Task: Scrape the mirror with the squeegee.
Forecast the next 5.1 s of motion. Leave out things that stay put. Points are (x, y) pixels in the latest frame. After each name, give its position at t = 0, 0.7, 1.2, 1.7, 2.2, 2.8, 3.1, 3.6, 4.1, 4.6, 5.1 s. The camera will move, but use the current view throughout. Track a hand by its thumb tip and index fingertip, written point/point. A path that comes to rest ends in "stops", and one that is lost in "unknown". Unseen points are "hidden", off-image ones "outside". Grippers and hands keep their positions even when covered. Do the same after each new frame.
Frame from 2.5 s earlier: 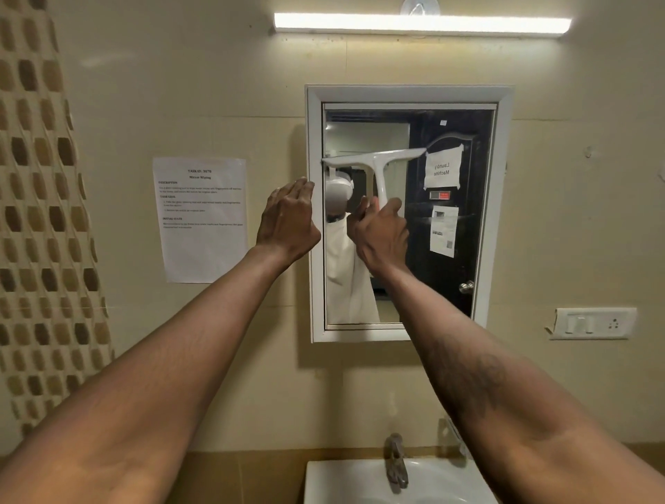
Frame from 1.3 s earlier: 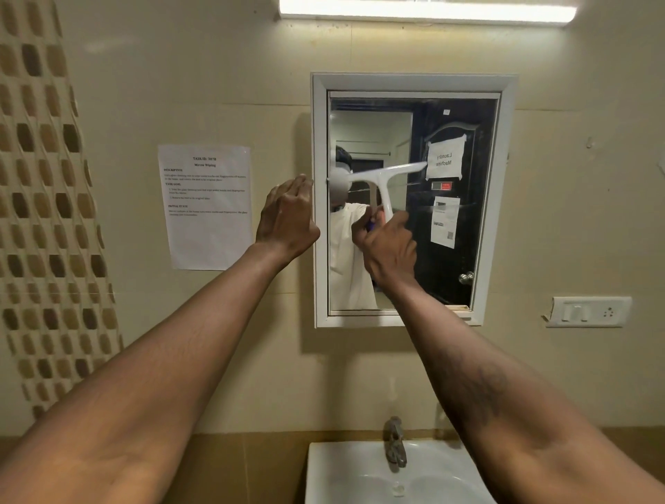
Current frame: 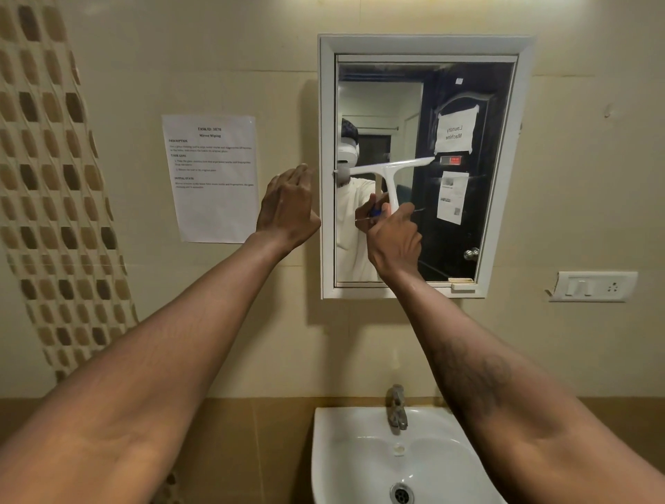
white squeegee with blue blade: (389, 175) (396, 212) (450, 106) (458, 80) (449, 139) (448, 198) (462, 117) (426, 74) (421, 71) (417, 78) (413, 98)
left hand: (300, 208)/(306, 173) (305, 214)/(313, 177) (356, 173)/(353, 139) (363, 163)/(363, 127) (365, 182)/(367, 151) (373, 187)/(372, 159) (377, 176)/(373, 143) (352, 163)/(352, 135) (330, 174)/(334, 141) (330, 174)/(333, 141) (331, 182)/(329, 151)
right hand: (386, 208)/(396, 215) (390, 247)/(401, 252) (449, 132)/(454, 143) (455, 111)/(459, 118) (440, 172)/(451, 183) (444, 227)/(451, 236) (456, 151)/(460, 160) (421, 107)/(428, 112) (413, 106)/(420, 113) (410, 115)/(417, 120) (406, 134)/(414, 142)

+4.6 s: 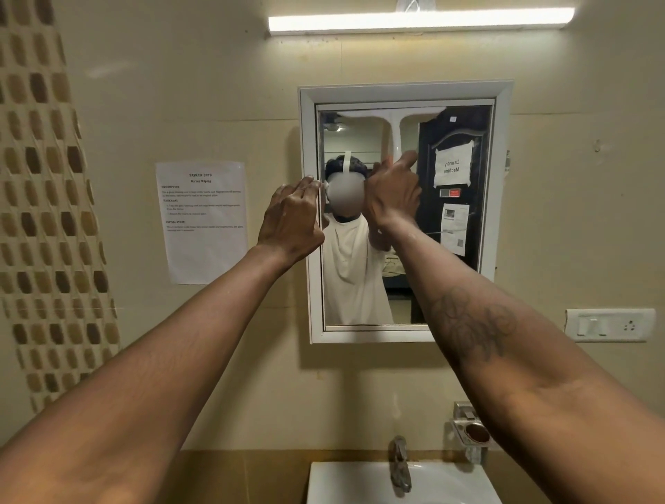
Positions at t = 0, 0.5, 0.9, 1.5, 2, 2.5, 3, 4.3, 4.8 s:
white squeegee with blue blade: (395, 124) (392, 143) (400, 132) (400, 174) (395, 257) (385, 139) (373, 137) (376, 274) (433, 165)
left hand: (310, 219)/(314, 186) (312, 226)/(310, 195) (306, 218)/(308, 184) (311, 229)/(311, 197) (312, 243)/(316, 211) (292, 220)/(297, 180) (282, 217)/(289, 179) (294, 251)/(304, 213) (332, 227)/(335, 195)
right hand: (389, 158)/(398, 163) (387, 176)/(397, 183) (395, 163)/(404, 170) (392, 208)/(403, 215) (393, 289)/(403, 292) (380, 172)/(388, 182) (364, 175)/(378, 180) (374, 312)/(384, 319) (424, 196)/(438, 202)

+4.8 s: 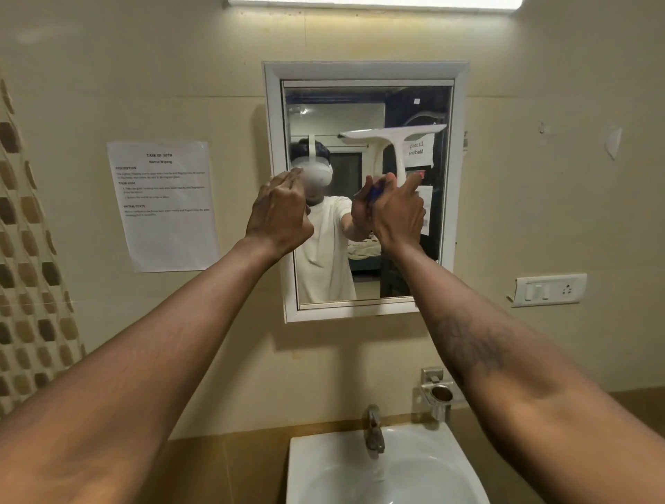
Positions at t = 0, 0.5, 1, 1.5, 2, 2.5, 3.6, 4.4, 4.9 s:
white squeegee with blue blade: (398, 143) (403, 167) (406, 221) (406, 255) (406, 291) (409, 309) (343, 246) (345, 318) (362, 333)
left hand: (303, 206)/(305, 174) (327, 210)/(330, 178) (327, 235)/(334, 201) (329, 248)/(336, 215) (334, 266)/(340, 237) (330, 285)/(337, 253) (279, 300)/(285, 269) (283, 327)/(298, 294) (284, 333)/(298, 300)
right hand: (391, 174)/(403, 179) (393, 201)/(408, 204) (402, 254)/(409, 262) (402, 291)/(411, 295) (406, 328)/(413, 336) (410, 341)/(416, 354) (341, 284)/(352, 284) (344, 351)/(350, 361) (363, 364)/(369, 375)

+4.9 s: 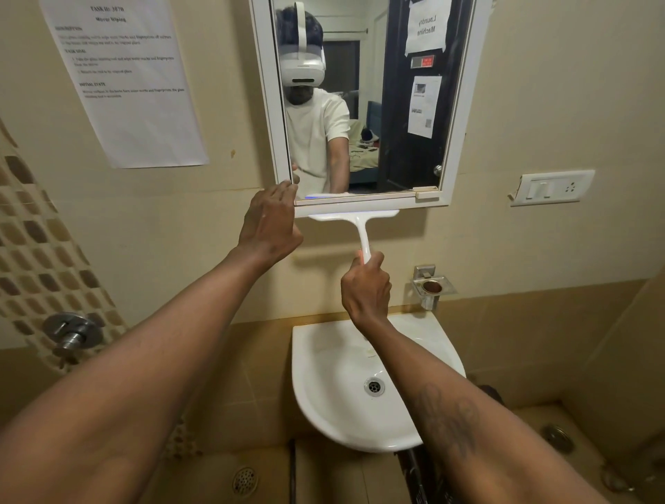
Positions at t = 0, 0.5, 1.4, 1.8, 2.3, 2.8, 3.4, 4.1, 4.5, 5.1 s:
white squeegee with blue blade: (361, 225) (383, 185) (391, 142) (400, 78) (393, 137) (387, 205) (410, 68) (404, 72) (386, 179) (385, 67)
left hand: (282, 224)/(294, 191) (301, 215)/(311, 180) (309, 188)/(319, 155) (315, 164)/(321, 122) (316, 174)/(321, 137) (317, 181)/(324, 150) (319, 146)/(322, 102) (317, 137)/(320, 94) (316, 149)/(319, 107) (309, 131)/(312, 88)
right hand: (362, 255)/(367, 265) (384, 214)/(388, 226) (393, 176)/(399, 190) (399, 107)/(405, 121) (388, 174)/(395, 184) (386, 232)/(391, 243) (405, 107)/(410, 123) (399, 113)/(408, 124) (384, 214)/(390, 224) (386, 104)/(393, 114)

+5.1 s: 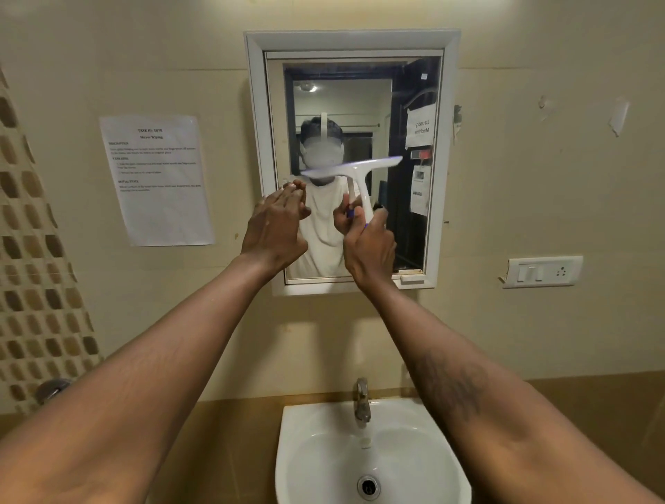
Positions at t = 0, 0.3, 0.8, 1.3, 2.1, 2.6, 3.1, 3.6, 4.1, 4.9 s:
white squeegee with blue blade: (359, 177) (360, 127) (348, 194) (339, 155) (328, 136) (329, 212) (330, 265) (330, 287) (352, 275) (403, 165)
left hand: (293, 226)/(298, 192) (286, 204)/(291, 169) (281, 224)/(287, 192) (261, 211)/(263, 183) (256, 201)/(261, 164) (255, 225)/(261, 188) (265, 274)/(272, 241) (270, 296)/(278, 262) (283, 293)/(290, 255) (329, 239)/(331, 202)
right hand: (361, 206)/(370, 212) (360, 155)/(366, 167) (344, 230)/(357, 233) (334, 186)/(345, 194) (322, 167)/(334, 176) (326, 247)/(338, 248) (328, 296)/(334, 305) (329, 313)/(335, 325) (352, 299)/(356, 312) (402, 191)/(407, 204)

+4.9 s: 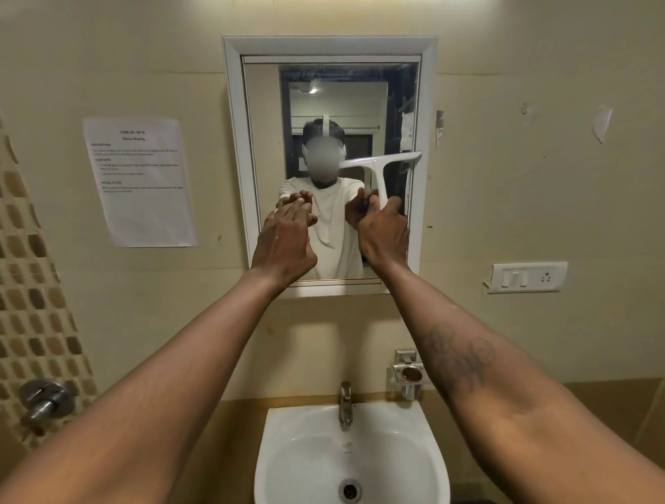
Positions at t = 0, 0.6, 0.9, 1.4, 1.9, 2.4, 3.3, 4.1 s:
white squeegee with blue blade: (378, 169) (370, 227) (369, 256) (368, 288) (363, 300) (329, 217) (313, 95) (317, 183)
left hand: (303, 243)/(306, 206) (307, 261)/(312, 229) (308, 276)/(314, 241) (310, 288)/(312, 250) (304, 298)/(310, 259) (263, 270)/(269, 237) (227, 212)/(231, 175) (249, 225)/(256, 191)
right hand: (378, 196)/(383, 209) (367, 257)/(373, 268) (365, 285)/(371, 293) (367, 315)/(372, 327) (365, 326)/(369, 340) (329, 247)/(343, 252) (310, 121)/(322, 130) (313, 218)/(332, 216)

